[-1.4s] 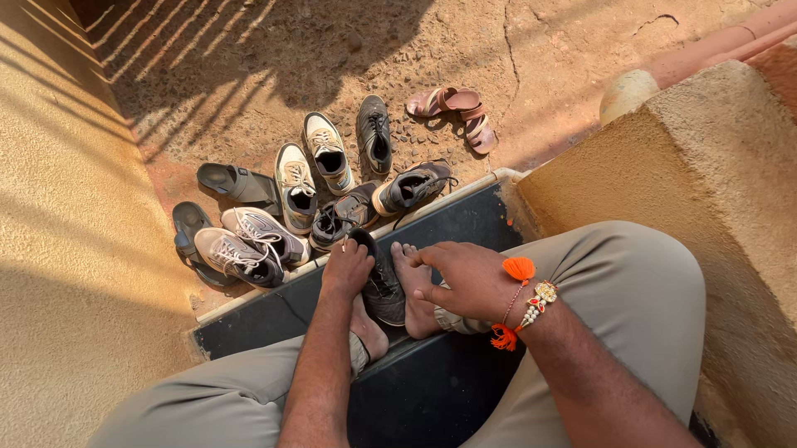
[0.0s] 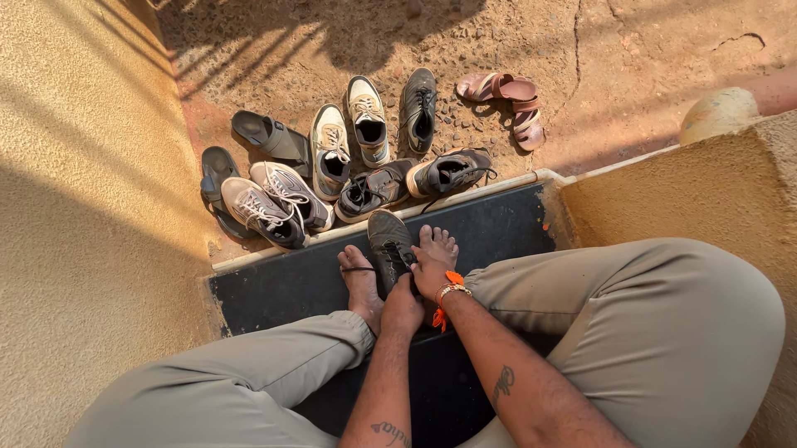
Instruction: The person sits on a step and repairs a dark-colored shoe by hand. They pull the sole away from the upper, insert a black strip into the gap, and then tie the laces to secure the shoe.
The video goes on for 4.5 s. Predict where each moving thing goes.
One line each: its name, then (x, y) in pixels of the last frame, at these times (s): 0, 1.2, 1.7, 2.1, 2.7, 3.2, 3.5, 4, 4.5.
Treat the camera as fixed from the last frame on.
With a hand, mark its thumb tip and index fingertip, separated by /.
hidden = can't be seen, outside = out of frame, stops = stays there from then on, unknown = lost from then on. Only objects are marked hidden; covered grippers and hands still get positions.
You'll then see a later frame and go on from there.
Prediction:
dark grey sneaker: (394, 253) (396, 264) (397, 281) (391, 260) (391, 254) (397, 259) stops
black shoelace: (396, 259) (432, 260) (450, 259) (440, 254) (442, 230) (414, 263) (414, 258) (408, 258) (394, 263)
left hand: (417, 293)/(412, 274) (394, 287)/(363, 252) (477, 304)/(485, 291) (393, 267)/(386, 263) (411, 254)/(402, 254) (392, 279)/(384, 266) (384, 271)/(365, 242) (388, 276)/(386, 265) (373, 262)/(376, 260)
right hand: (415, 267)/(415, 246) (482, 259)/(507, 247) (521, 223)/(548, 248) (536, 146)/(534, 173) (491, 129)/(500, 103) (421, 233)/(423, 227) (411, 266)/(414, 257) (396, 266)/(401, 266) (407, 259)/(407, 250)

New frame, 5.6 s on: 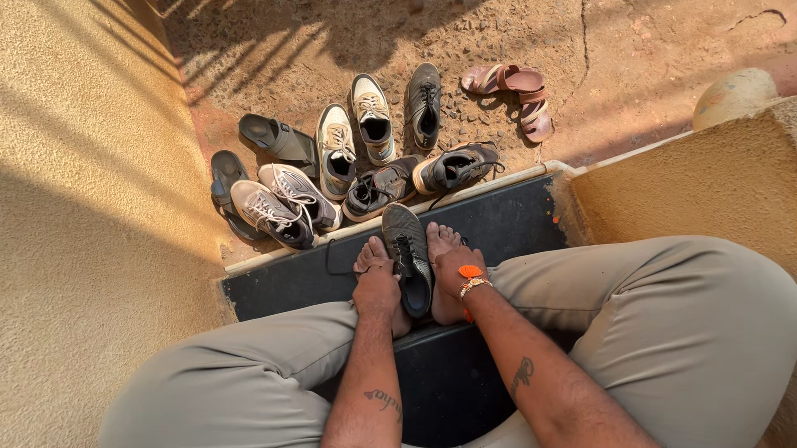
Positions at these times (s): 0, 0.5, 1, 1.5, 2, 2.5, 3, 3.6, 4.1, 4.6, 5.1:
black shoelace: (401, 256) (408, 258) (406, 249) (406, 249) (408, 253) (416, 271) (409, 273) (413, 259) (419, 255) stops
left hand: (397, 280)/(390, 259) (385, 266)/(370, 246) (398, 274)/(397, 253) (403, 271)/(402, 269) (398, 279)/(386, 246) (378, 284)/(368, 263) (307, 211)/(318, 208) (407, 264)/(414, 244) (430, 254)/(434, 246) (422, 250)/(425, 234) (418, 246)/(420, 237)
right hand: (437, 264)/(436, 242) (442, 255)/(450, 248) (435, 272)/(433, 246) (431, 280)/(431, 258) (439, 262)/(449, 259) (477, 255)/(484, 254) (465, 210)/(471, 224) (418, 257)/(416, 250) (432, 241)/(421, 230) (444, 248)/(433, 222) (440, 245)/(432, 215)

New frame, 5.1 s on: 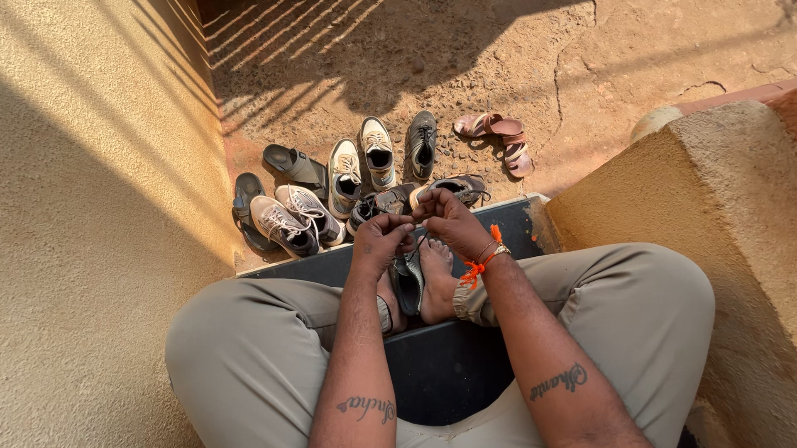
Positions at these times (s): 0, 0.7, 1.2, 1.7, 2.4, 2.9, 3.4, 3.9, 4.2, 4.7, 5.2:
black shoelace: (413, 234) (397, 253) (392, 261) (394, 262) (377, 244) (392, 243) (377, 264) (391, 261) (391, 261) (404, 256) (403, 249)
left hand: (409, 227)/(411, 221) (402, 274)/(390, 269) (391, 274)/(386, 270) (394, 269)/(394, 266) (347, 216)/(353, 218) (402, 260)/(401, 256) (314, 265)/(282, 254) (407, 276)/(381, 241) (406, 281)/(385, 261) (393, 260)/(385, 259) (419, 261)/(416, 263)
right hand: (427, 223)/(421, 200) (411, 246)/(413, 245) (399, 262)/(401, 256) (399, 270)/(405, 266) (392, 260)/(397, 248) (383, 244)/(391, 249) (434, 260)/(436, 257) (417, 281)/(423, 273) (425, 275)/(430, 232) (427, 271)/(429, 267) (415, 255)/(427, 241)

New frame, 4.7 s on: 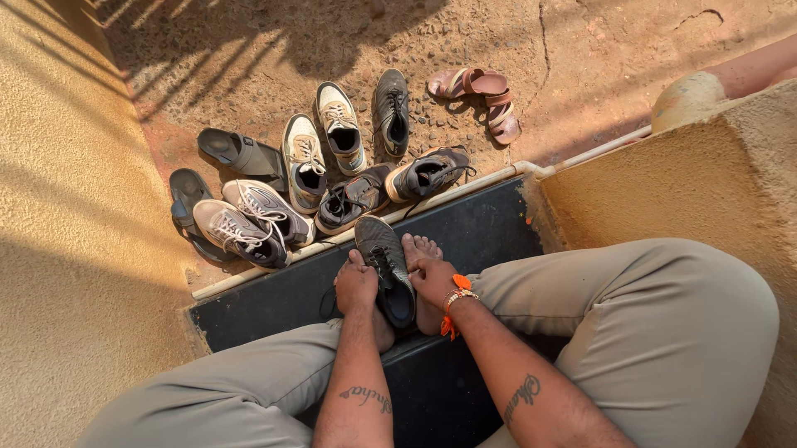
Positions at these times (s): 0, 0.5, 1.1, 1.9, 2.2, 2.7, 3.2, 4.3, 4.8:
black shoelace: (382, 268) (381, 262) (396, 263) (388, 242) (390, 248) (372, 250) (372, 268) (370, 280) (376, 274)
left hand: (371, 267)/(363, 265) (400, 271)/(397, 271) (378, 287)/(370, 262) (364, 248)/(370, 233) (383, 250)/(387, 230) (352, 243)/(355, 241) (366, 255)/(363, 254) (388, 285)/(354, 259) (387, 276)/(375, 266)
right hand: (410, 278)/(412, 271) (395, 260)/(407, 239) (430, 229)/(420, 233) (421, 227)/(421, 223) (398, 244)/(395, 242) (389, 243)/(389, 232) (395, 297)/(397, 279) (410, 285)/(406, 275) (416, 264)/(419, 263)

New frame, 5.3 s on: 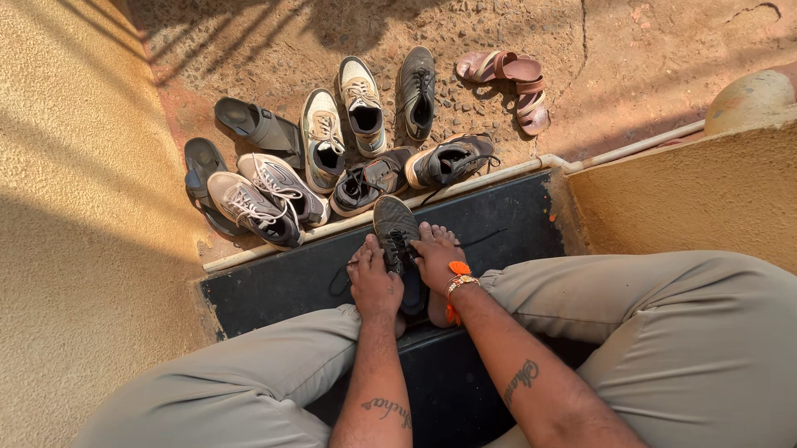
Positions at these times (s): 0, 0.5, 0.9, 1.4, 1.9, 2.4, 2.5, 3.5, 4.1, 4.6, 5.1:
dark grey sneaker: (400, 249) (400, 260) (400, 260) (399, 260) (402, 258) (404, 253) (403, 253) (404, 265) stops
black shoelace: (398, 248) (404, 255) (404, 268) (404, 257) (404, 257) (404, 257) (404, 257) (400, 261) (407, 268) (404, 272) (397, 264)
left hand: (391, 276)/(379, 247) (376, 282)/(365, 280) (371, 292)/(354, 280) (405, 289)/(362, 242) (399, 266)/(374, 238) (400, 277)/(400, 273) (400, 277)/(399, 274) (385, 273)/(385, 261) (316, 213)/(328, 210) (395, 285)/(389, 278) (397, 294)/(367, 266)
right hand: (424, 257)/(417, 241) (466, 244)/(464, 242) (475, 249)/(474, 241) (418, 287)/(423, 255) (427, 283)/(432, 240) (420, 286)/(420, 268) (420, 287)/(420, 268) (431, 269)/(429, 250) (468, 196)/(477, 219) (422, 237)/(418, 229) (421, 277)/(421, 271)

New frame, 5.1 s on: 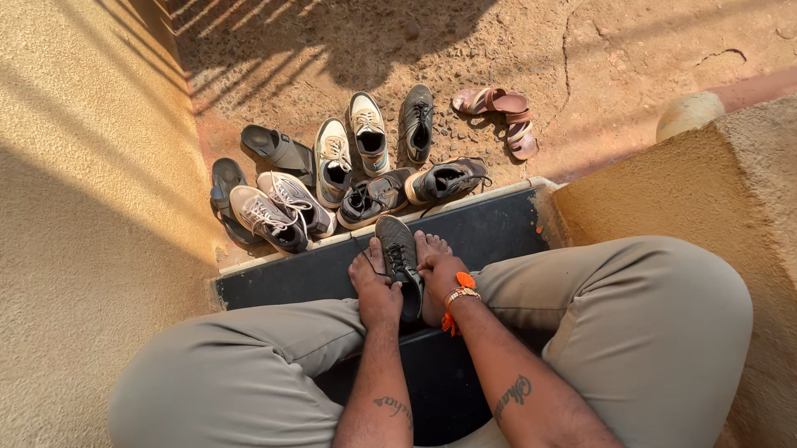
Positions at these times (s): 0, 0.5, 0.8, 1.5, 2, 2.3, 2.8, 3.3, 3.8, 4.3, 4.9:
dark grey sneaker: (400, 264) (402, 262) (402, 259) (404, 261) (407, 267) (408, 273) (414, 264) (425, 261) (408, 255) (403, 246) (407, 262)
black shoelace: (398, 261) (395, 264) (395, 263) (384, 264) (376, 241) (388, 260) (371, 272) (391, 271) (393, 250) stops
left hand: (397, 285)/(371, 259) (391, 281)/(385, 278) (392, 280)/(388, 277) (373, 264)/(377, 266) (350, 243)/(354, 237) (395, 264)/(390, 248) (328, 223)/(342, 219) (287, 232)/(287, 241) (392, 262)/(392, 253) (398, 257)/(366, 241) (407, 244)/(404, 244)
right hand: (421, 274)/(420, 269) (409, 271)/(422, 234) (403, 278)/(403, 276) (414, 252)/(412, 244) (402, 247)/(410, 250) (383, 251)/(393, 262) (397, 276)/(397, 252) (320, 296)/(315, 288) (434, 248)/(437, 240) (416, 277)/(420, 266) (407, 239)/(416, 239)

